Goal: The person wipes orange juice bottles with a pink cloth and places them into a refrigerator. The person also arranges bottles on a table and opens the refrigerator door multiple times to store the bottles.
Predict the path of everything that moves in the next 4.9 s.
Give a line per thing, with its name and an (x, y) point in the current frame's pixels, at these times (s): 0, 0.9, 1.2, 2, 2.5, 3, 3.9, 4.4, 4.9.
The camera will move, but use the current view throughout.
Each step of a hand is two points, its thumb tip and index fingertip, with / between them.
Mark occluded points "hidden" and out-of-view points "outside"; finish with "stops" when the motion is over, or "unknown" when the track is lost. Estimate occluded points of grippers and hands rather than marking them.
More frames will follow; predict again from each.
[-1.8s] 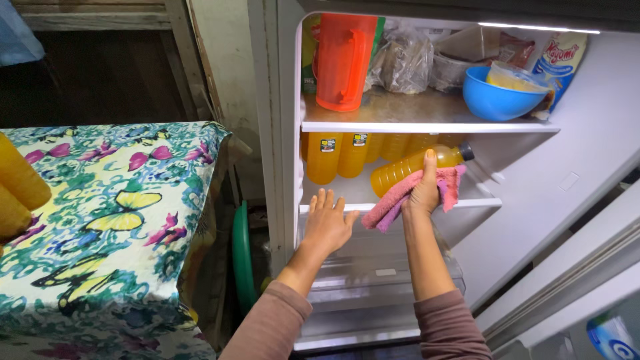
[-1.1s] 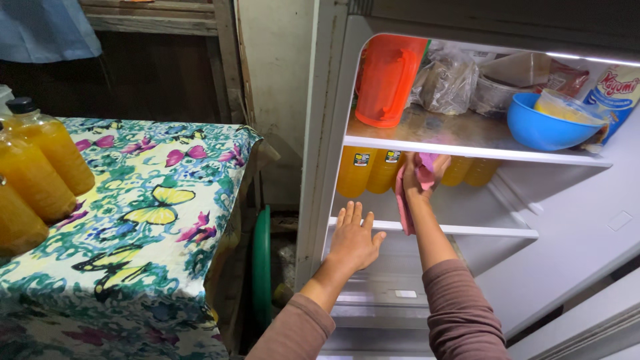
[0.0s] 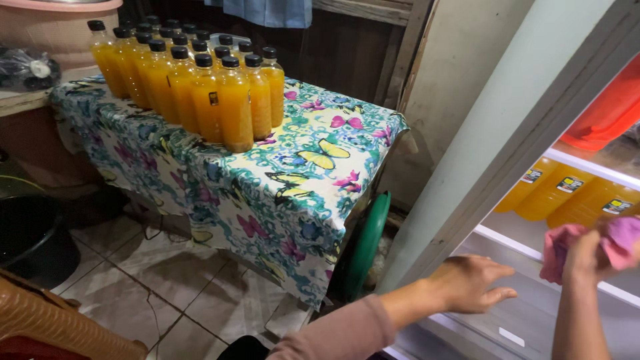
pink cloth: (585, 248) (321, 154) (328, 154) (319, 148) hidden hidden outside outside outside
left hand: (512, 297)/(505, 273) (302, 149)/(294, 140) (309, 145)/(301, 139) (299, 141)/(293, 131) (306, 137)/(302, 122) (301, 79)/(298, 62) outside outside outside
right hand: (588, 218)/(609, 223) (314, 155)/(319, 158) (320, 154)/(321, 157) (307, 146)/(307, 141) (313, 133)/(316, 127) (310, 33)/(327, 29) outside outside (192, 46)/(199, 37)

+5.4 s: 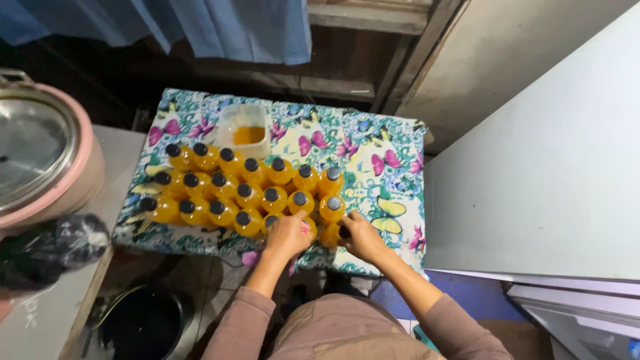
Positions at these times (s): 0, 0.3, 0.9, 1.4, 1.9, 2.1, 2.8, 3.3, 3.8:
pink cloth: (300, 232) (316, 222) (324, 217) (322, 214) (323, 217) (334, 218) (352, 222) (352, 241) (362, 243)
orange juice bottle: (334, 234) (380, 220) (403, 193) (410, 188) stops
orange juice bottle: (331, 208) (331, 208) (331, 208) (331, 208) (347, 217) (382, 222) (404, 215) (408, 211) (408, 211)
left hand: (310, 232)/(307, 223) (322, 223)/(323, 214) (327, 219)/(327, 211) (327, 218)/(321, 204) (329, 217)/(325, 202) (339, 216)/(336, 200) (361, 220)/(354, 205) (352, 228)/(338, 213) (358, 233)/(354, 213)
right hand: (342, 243)/(342, 227) (384, 214)/(393, 204) (405, 182)/(424, 181) (346, 219)/(345, 197) (356, 218)/(357, 207) (388, 217)/(389, 205) (414, 217)/(407, 206) (350, 247)/(357, 228) (372, 236)/(389, 216)

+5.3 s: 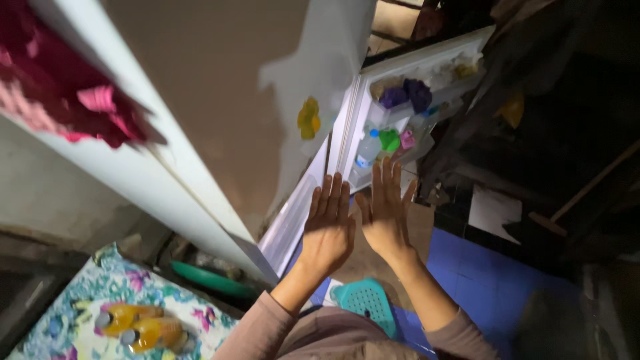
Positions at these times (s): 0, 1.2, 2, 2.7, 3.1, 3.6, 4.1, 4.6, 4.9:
refrigerator door: (415, 110) (415, 110) (433, 99) (444, 118) (437, 136) (403, 176) (367, 181) (336, 194) (332, 195)
left hand: (352, 223)/(345, 187) (381, 154)/(371, 128) (393, 150)/(377, 128) (382, 147)/(366, 125) (375, 157)/(362, 137) (412, 194)/(398, 175) (437, 290)/(413, 239) (320, 276)/(272, 266) (282, 264)/(254, 259)
right hand: (359, 198)/(377, 167) (378, 143)/(387, 124) (386, 136)/(386, 117) (378, 139)/(378, 119) (378, 127)/(377, 110) (434, 148)/(439, 125) (384, 189)/(386, 161) (322, 241)/(315, 226) (309, 263)/(294, 232)

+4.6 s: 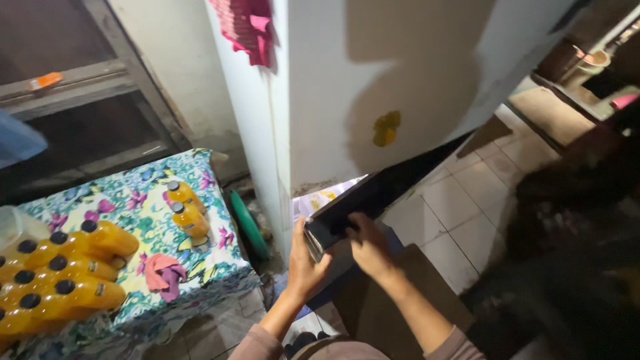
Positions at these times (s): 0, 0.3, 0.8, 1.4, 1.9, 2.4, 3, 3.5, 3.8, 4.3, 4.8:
refrigerator door: (385, 205) (381, 206) (393, 204) (292, 203) stops
orange juice bottle: (95, 297) (95, 297) (95, 297) (95, 297) (95, 297) (93, 284) (155, 267) (225, 242) (226, 239) (242, 232) (242, 232)
orange juice bottle: (110, 238) (110, 238) (110, 238) (110, 238) (110, 238) (110, 238) (110, 238) (110, 238) (110, 238) (110, 238) (132, 237)
orange juice bottle: (85, 270) (85, 270) (85, 270) (85, 270) (85, 270) (85, 270) (85, 270) (85, 270) (85, 270) (92, 268) (100, 265)
left hand: (329, 251)/(301, 215) (307, 223)/(291, 204) (306, 221)/(288, 203) (226, 278)/(208, 267) (102, 305)/(83, 296) (70, 301)/(43, 285) (99, 278)/(85, 261) (118, 258)/(107, 242) (108, 265)/(96, 250) (99, 272)/(84, 255) (109, 275)/(100, 261)
right hand: (348, 229)/(352, 215) (327, 239)/(333, 207) (322, 239)/(326, 203) (250, 269)/(242, 249) (141, 281)/(132, 266) (85, 301)/(54, 293) (128, 259)/(123, 251) (195, 234)/(193, 225) (193, 231)/(192, 219) (141, 232)/(133, 216) (127, 240)/(115, 229)

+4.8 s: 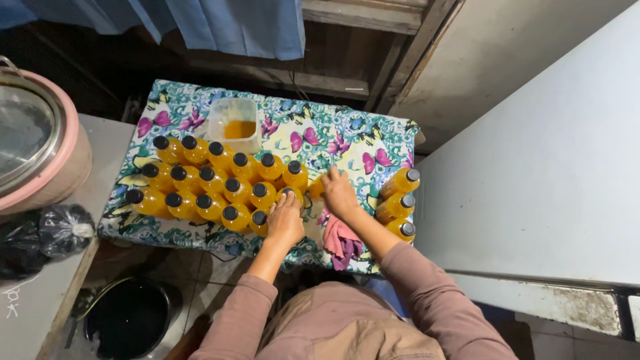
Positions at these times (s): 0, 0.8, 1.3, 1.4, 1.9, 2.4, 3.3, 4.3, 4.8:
pink cloth: (341, 241) (341, 241) (337, 243) (340, 246) (375, 273) (385, 275) (204, 223) (221, 214) (225, 215)
orange juice bottle: (322, 185) (374, 187) stops
orange juice bottle: (290, 198) (289, 197) (290, 197) (291, 199) (377, 215) (382, 214) (294, 191) stops
orange juice bottle: (261, 222) (261, 222) (261, 222) (261, 222) (261, 222) (261, 222) (231, 218) (331, 225) (303, 221)
left hand: (299, 219)/(296, 199) (297, 213)/(297, 202) (292, 207)/(294, 194) (297, 205)/(299, 197) (374, 216)/(377, 208) (383, 220)/(389, 209) (225, 204)/(218, 211) (233, 223)/(229, 208) (236, 224)/(234, 205)
right hand: (325, 193)/(321, 177) (382, 176)/(375, 171) (338, 244)/(330, 225) (342, 248)/(337, 231) (368, 267)/(374, 261) (377, 263)/(385, 263) (243, 224)/(240, 207) (362, 229)/(370, 217) (345, 214)/(356, 195)

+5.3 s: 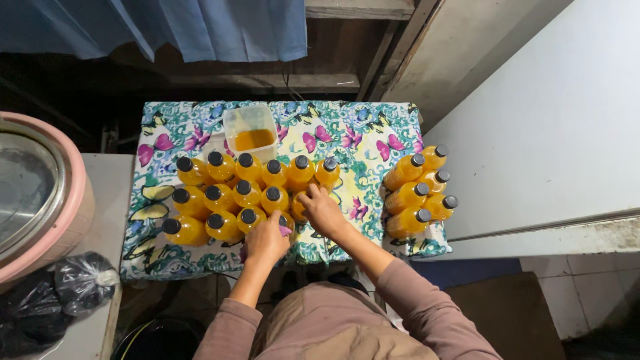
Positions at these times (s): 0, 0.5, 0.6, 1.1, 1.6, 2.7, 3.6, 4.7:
orange juice bottle: (303, 204) (363, 184) (368, 179) (378, 172) (387, 167) stops
orange juice bottle: (327, 174) (327, 174) (327, 174) (327, 174) (324, 179) (375, 198) (393, 193) (393, 193)
orange juice bottle: (285, 224) (285, 224) (285, 224) (285, 224) (285, 224) (285, 224) (351, 227) (401, 231)
left hand: (287, 232)/(279, 215) (283, 234)/(274, 215) (282, 235)/(273, 216) (285, 232)/(275, 214) (287, 237)/(278, 217) (283, 238)/(279, 215) (296, 233)/(291, 207) (297, 232)/(282, 195)
right hand: (305, 214)/(299, 198) (368, 180)/(369, 168) (374, 176)/(375, 164) (378, 171)/(384, 152) (324, 187)/(322, 168) (370, 195)/(370, 178) (356, 225)/(357, 211) (332, 193)/(327, 167)

